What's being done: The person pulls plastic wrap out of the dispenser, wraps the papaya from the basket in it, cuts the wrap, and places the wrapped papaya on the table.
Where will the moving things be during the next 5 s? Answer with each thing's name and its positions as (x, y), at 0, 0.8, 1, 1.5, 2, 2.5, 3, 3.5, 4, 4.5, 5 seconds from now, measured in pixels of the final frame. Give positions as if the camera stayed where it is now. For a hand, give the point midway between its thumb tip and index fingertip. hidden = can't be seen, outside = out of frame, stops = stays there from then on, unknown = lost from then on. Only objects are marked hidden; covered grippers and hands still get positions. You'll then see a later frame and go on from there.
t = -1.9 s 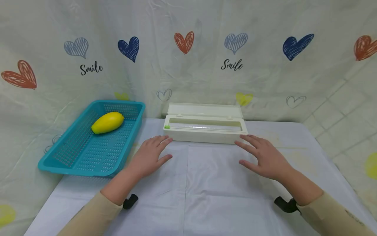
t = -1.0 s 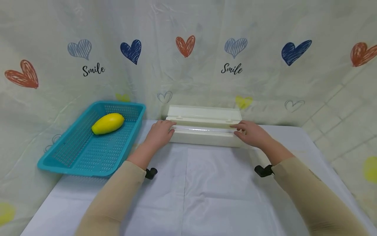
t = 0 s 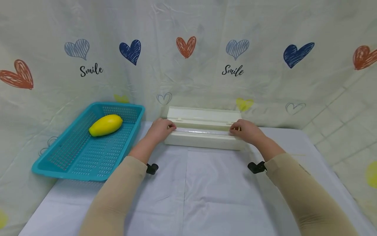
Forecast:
clear plastic wrap: (203, 132) (205, 130) (205, 129) (205, 127) (206, 125) (207, 123) (207, 120) (207, 118) (208, 116) (209, 114) (210, 112)
left hand: (180, 129) (180, 126) (180, 124) (178, 122) (179, 118) (180, 114) (179, 110) (179, 105) (180, 100) (179, 93) (180, 91)
right hand: (235, 132) (239, 129) (240, 128) (242, 123) (244, 120) (246, 116) (247, 110) (250, 106) (253, 100) (255, 95) (256, 93)

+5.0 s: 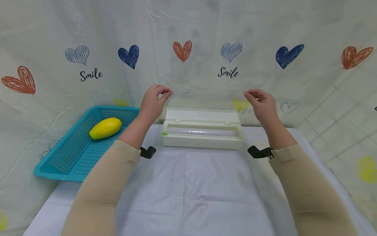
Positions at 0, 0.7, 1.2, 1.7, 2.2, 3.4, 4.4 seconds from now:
clear plastic wrap: (206, 113) (207, 119) (207, 117) (207, 121) (206, 143) (202, 162) (202, 163)
left hand: (177, 93) (174, 105) (173, 100) (171, 112) (171, 153) (176, 186) (173, 185)
right hand: (250, 93) (257, 105) (260, 100) (262, 111) (259, 152) (239, 187) (242, 173)

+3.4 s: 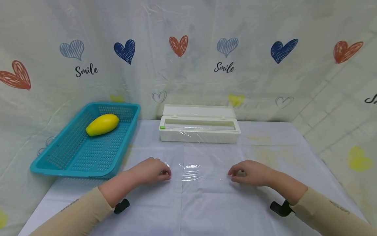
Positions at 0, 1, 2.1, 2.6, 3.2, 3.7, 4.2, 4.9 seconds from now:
left hand: (174, 180) (171, 179) (169, 183) (168, 182) (169, 183) (168, 186) (165, 183) (157, 178)
right hand: (236, 180) (238, 166) (235, 182) (236, 182) (240, 185) (240, 185) (243, 184) (244, 172)

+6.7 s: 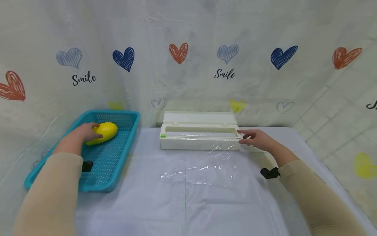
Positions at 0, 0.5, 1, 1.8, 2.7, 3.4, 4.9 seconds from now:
yellow papaya: (101, 133) (102, 134) (104, 135) (109, 126) (171, 134) (202, 156) (199, 160)
left hand: (103, 130) (107, 131) (110, 131) (115, 121) (175, 136) (207, 158) (199, 158)

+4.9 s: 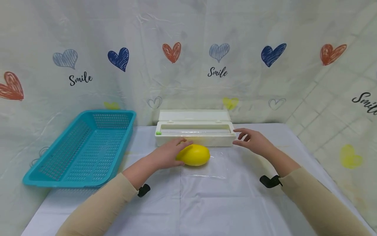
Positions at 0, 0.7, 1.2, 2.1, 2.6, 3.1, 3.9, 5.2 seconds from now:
clear plastic wrap: (195, 167) (195, 167) (194, 167) (194, 157) (195, 150) (194, 149) stops
left hand: (193, 154) (184, 161) (168, 176) (168, 165) (172, 158) (179, 158) (180, 155) (193, 152)
right hand: (238, 138) (226, 179) (228, 182) (228, 166) (228, 154) (226, 152) (205, 153) (204, 151)

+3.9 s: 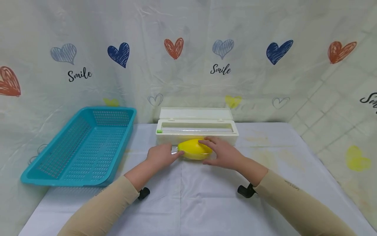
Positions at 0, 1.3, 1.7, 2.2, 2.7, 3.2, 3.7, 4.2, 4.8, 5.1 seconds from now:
yellow papaya: (195, 149) (196, 149) (197, 148) (197, 149) (199, 146) (199, 143) (198, 140) (197, 136) (198, 134) (198, 132)
clear plastic wrap: (196, 147) (196, 146) (197, 146) (197, 146) (198, 144) (199, 142) (198, 139) (197, 136) (198, 134) (198, 132)
left hand: (181, 154) (195, 152) (199, 150) (199, 155) (199, 150) (200, 144) (200, 141) (198, 136) (196, 136) (196, 133)
right hand: (206, 153) (206, 151) (205, 150) (206, 147) (209, 142) (213, 134) (206, 145) (205, 139) (210, 135) (210, 132)

